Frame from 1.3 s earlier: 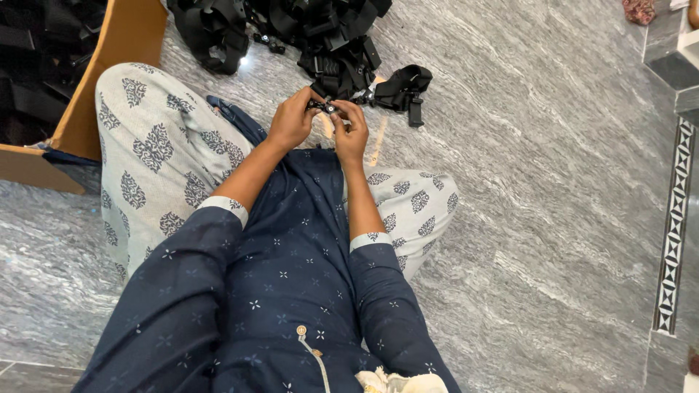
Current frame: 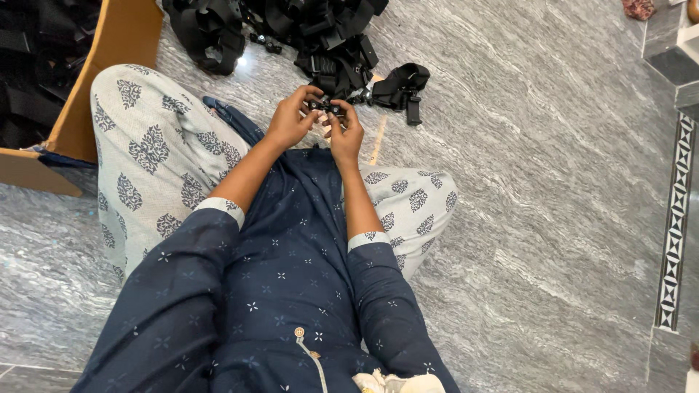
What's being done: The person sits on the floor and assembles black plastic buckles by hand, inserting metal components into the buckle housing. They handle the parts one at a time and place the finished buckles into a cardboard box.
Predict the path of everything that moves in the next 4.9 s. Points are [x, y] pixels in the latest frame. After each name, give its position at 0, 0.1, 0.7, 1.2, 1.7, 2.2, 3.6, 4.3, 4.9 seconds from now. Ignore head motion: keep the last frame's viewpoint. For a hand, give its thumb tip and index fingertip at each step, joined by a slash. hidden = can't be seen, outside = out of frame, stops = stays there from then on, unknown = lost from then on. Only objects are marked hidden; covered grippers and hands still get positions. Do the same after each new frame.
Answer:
black plastic buckle with metal insert: [324, 106] [325, 106] [323, 107] [324, 109] [322, 111] [316, 106] [325, 126] [329, 124] [338, 128]
left hand: [319, 115]/[319, 92] [317, 113]/[319, 91] [315, 111]/[318, 92] [316, 111]/[317, 96] [317, 110]/[313, 95] [314, 112]/[314, 95] [291, 76]/[289, 70] [173, 1]/outside [329, 133]/[333, 118]
right hand: [329, 113]/[332, 101] [329, 113]/[333, 101] [328, 114]/[331, 102] [324, 115]/[325, 103] [324, 118]/[321, 102] [324, 113]/[326, 103] [320, 131]/[319, 120] [324, 127]/[324, 119] [339, 119]/[339, 127]

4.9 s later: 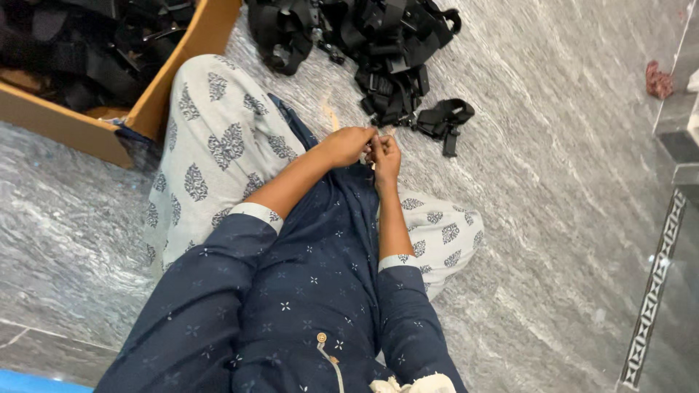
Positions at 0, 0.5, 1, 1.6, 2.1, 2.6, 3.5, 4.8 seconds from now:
black plastic buckle with metal insert: [374, 145] [377, 149] [370, 152] [358, 161] [358, 149] [359, 136] [359, 136] [370, 137]
small black plastic cap: hidden hidden hidden hidden hidden [328, 105] [319, 79] [319, 79]
right hand: [376, 137]/[374, 144] [370, 145]/[373, 145] [354, 156]/[369, 153] [352, 172]/[356, 164] [348, 173]/[352, 166] [357, 149]/[363, 144] [327, 167]/[328, 155] [371, 136]/[373, 138]

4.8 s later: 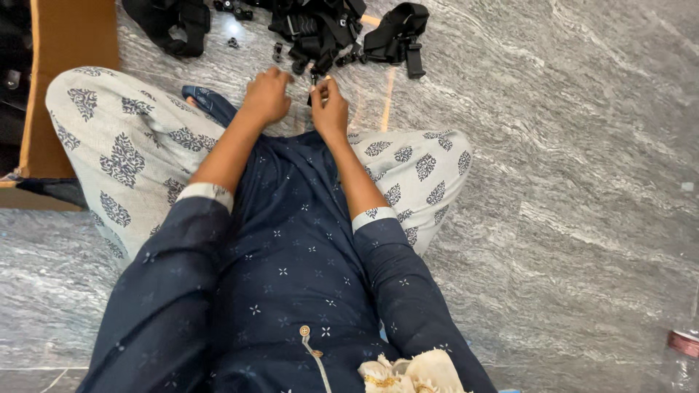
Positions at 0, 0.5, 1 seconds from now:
black plastic buckle piece: [298, 67] [294, 75] [275, 93]
left hand: [286, 98]/[289, 78] [295, 83]/[289, 66] [284, 97]/[275, 84]

